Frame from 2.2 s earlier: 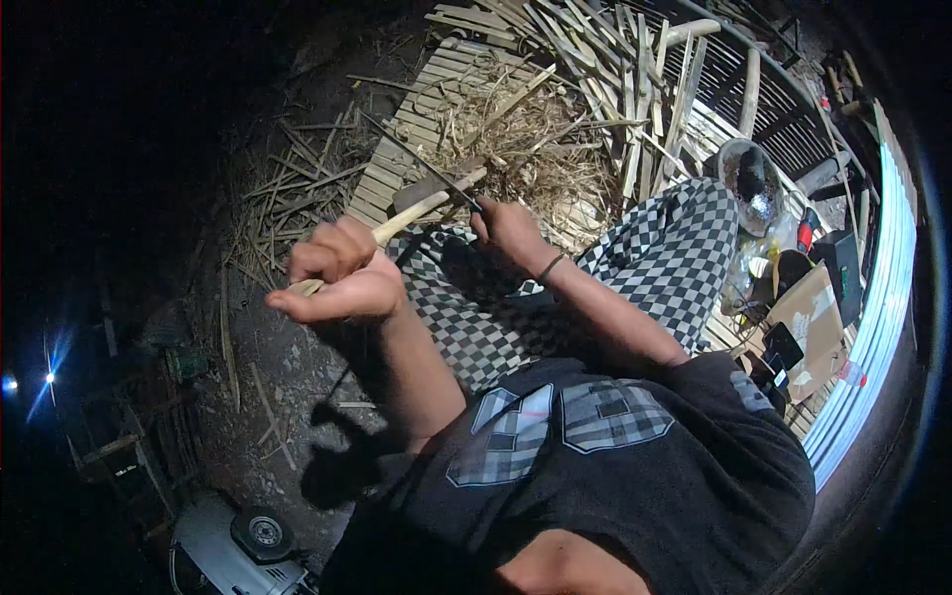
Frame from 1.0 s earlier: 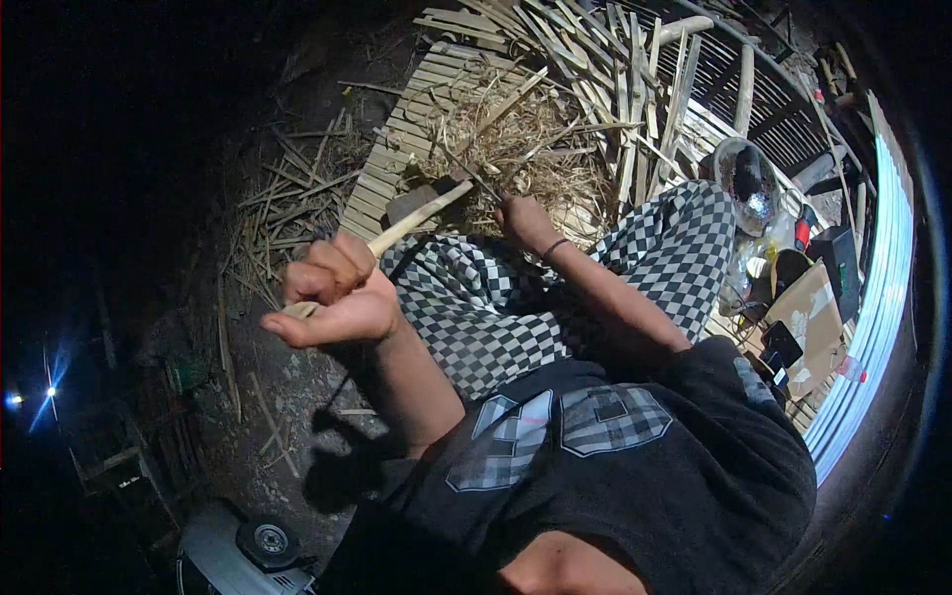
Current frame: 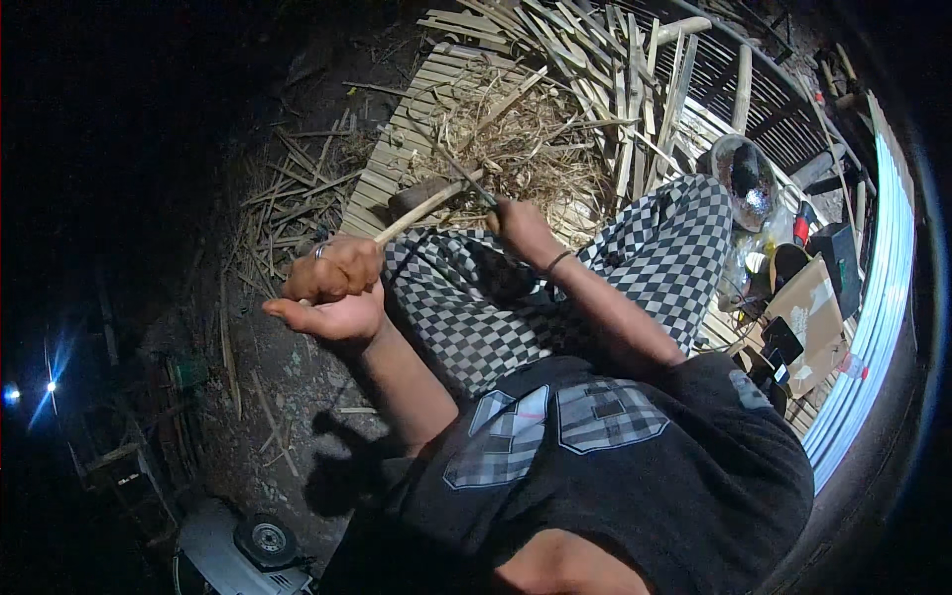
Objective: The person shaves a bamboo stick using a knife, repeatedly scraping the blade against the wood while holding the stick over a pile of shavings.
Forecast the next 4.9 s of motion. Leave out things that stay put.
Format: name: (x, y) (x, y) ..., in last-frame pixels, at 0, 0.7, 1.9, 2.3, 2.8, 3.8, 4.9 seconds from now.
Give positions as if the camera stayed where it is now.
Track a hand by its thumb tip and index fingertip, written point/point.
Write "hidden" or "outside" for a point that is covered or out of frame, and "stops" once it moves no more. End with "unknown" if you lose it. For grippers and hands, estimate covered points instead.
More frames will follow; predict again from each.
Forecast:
long-bladed knife: (472, 181) (407, 194) (479, 183) (430, 185) (400, 191) (456, 187) (468, 175)
left hand: (261, 310)/(340, 296) (300, 291)/(338, 298) (268, 280)/(314, 292) (264, 279)/(318, 288) (263, 290)/(314, 296) (258, 290)/(308, 296) (259, 282)/(312, 290)
right hand: (489, 212)/(494, 210) (467, 248)/(470, 235) (499, 202)/(509, 203) (467, 224)/(473, 217) (458, 226)/(462, 218) (472, 207)/(479, 204) (499, 197)/(508, 199)

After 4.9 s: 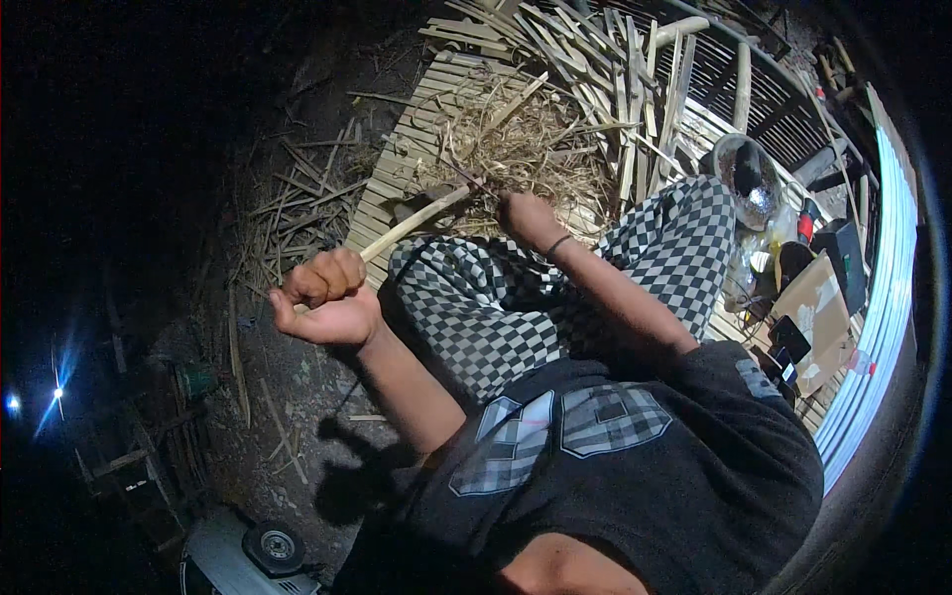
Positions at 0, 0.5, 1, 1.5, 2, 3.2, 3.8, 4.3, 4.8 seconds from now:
long-bladed knife: (476, 178) (421, 183) (415, 188) (448, 169) (451, 185) (469, 186) (443, 190) (473, 182) (461, 184)
left hand: (266, 283)/(319, 292) (248, 287)/(303, 269) (268, 293)/(324, 282) (263, 291)/(319, 281) (262, 290)/(318, 281) (258, 290)/(314, 278) (269, 317)/(339, 287) (260, 319)/(327, 286) (255, 322)/(320, 287)
right hand: (507, 200)/(516, 202) (470, 220)/(474, 216) (468, 219)/(471, 210) (487, 205)/(491, 198) (478, 208)/(481, 202) (493, 209)/(503, 205) (472, 213)/(477, 207) (488, 205)/(488, 197) (488, 203)/(491, 198)

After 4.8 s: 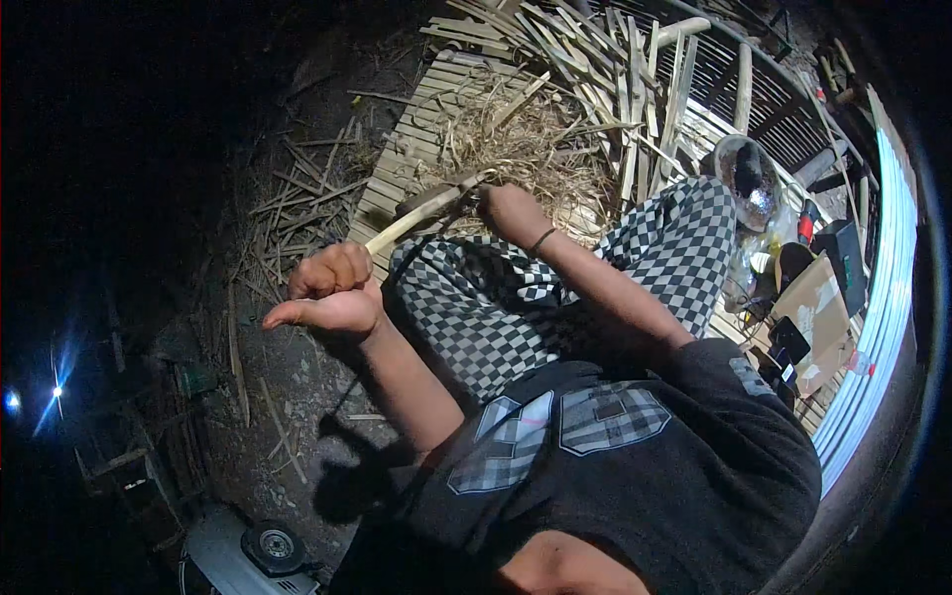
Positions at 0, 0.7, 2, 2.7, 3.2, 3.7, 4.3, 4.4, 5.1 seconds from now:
long-bladed knife: (460, 184) (479, 173) (451, 176) (473, 178) (447, 187) (490, 184) (473, 182) (424, 187) (458, 183)
left hand: (255, 324)/(320, 289) (252, 325)/(316, 291) (262, 292)/(325, 284) (249, 290)/(310, 281) (260, 298)/(318, 289) (247, 289)/(310, 280) (251, 290)/(314, 280) (259, 280)/(320, 281) (273, 249)/(322, 276)
right hand: (487, 203)/(490, 199) (499, 192)/(502, 193) (480, 207)/(484, 200) (486, 203)/(489, 195) (481, 207)/(483, 199) (508, 198)/(507, 196) (488, 210)/(494, 204) (466, 220)/(468, 209) (478, 202)/(483, 196)

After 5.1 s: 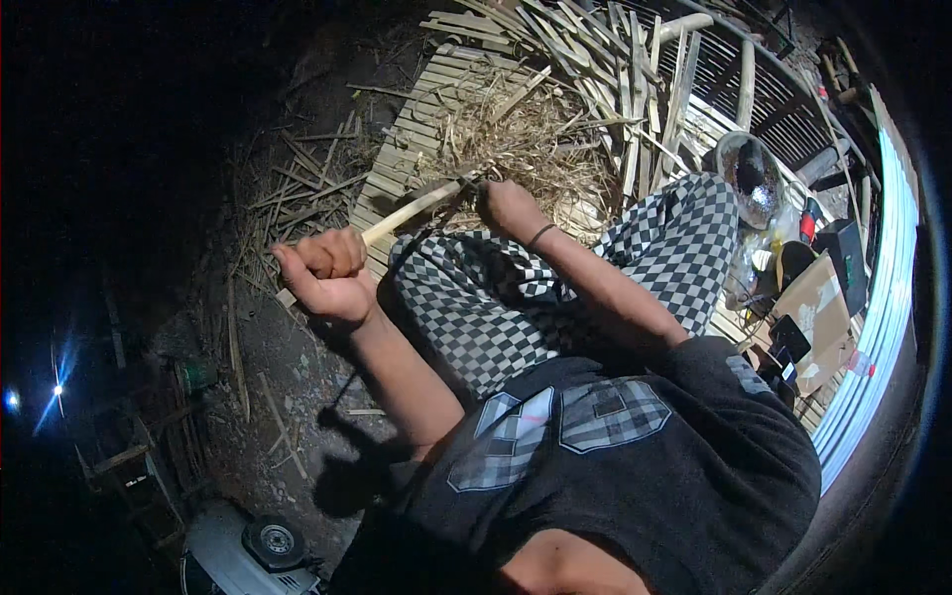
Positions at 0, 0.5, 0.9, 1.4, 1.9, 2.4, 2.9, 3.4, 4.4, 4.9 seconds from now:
pale bamboo stick: (382, 228) (376, 232) (377, 227) (380, 226) (382, 239) (362, 246) (368, 233) (369, 232) (379, 213) (374, 222)
long-bladed knife: (458, 178) (441, 180) (481, 173) (492, 179) (457, 180) (440, 197) (491, 186) (485, 173) (441, 188) (438, 169)
left hand: (271, 248)/(321, 275) (266, 245)/(315, 274) (265, 249)/(315, 277) (268, 248)/(319, 275) (256, 297)/(323, 275) (239, 295)/(296, 274) (235, 288)/(293, 273) (239, 316)/(299, 268) (243, 280)/(302, 252) (238, 291)/(291, 262)
right hand: (479, 198)/(483, 191) (486, 197)/(485, 192) (497, 195)/(501, 195) (503, 197)/(514, 193) (493, 215)/(500, 213) (478, 217)/(477, 210) (502, 204)/(502, 198) (506, 204)/(517, 201) (462, 212)/(460, 195) (471, 209)/(477, 207)

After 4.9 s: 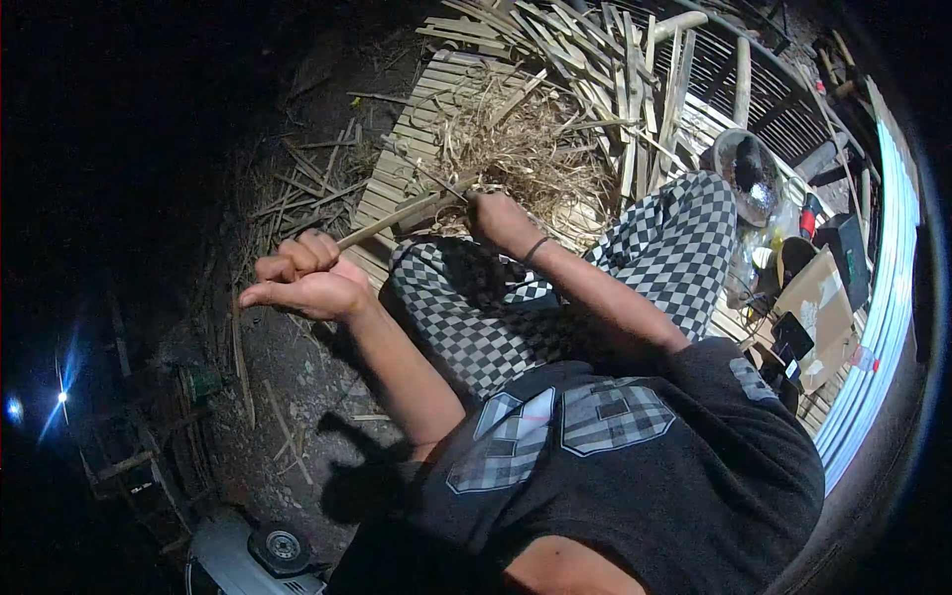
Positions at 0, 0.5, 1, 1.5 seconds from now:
long-bladed knife: (433, 177) (447, 194) (434, 187) (494, 182)
right hand: (467, 216)/(473, 213) (467, 219)/(473, 215) (473, 215)/(477, 205) (500, 206)/(511, 208)

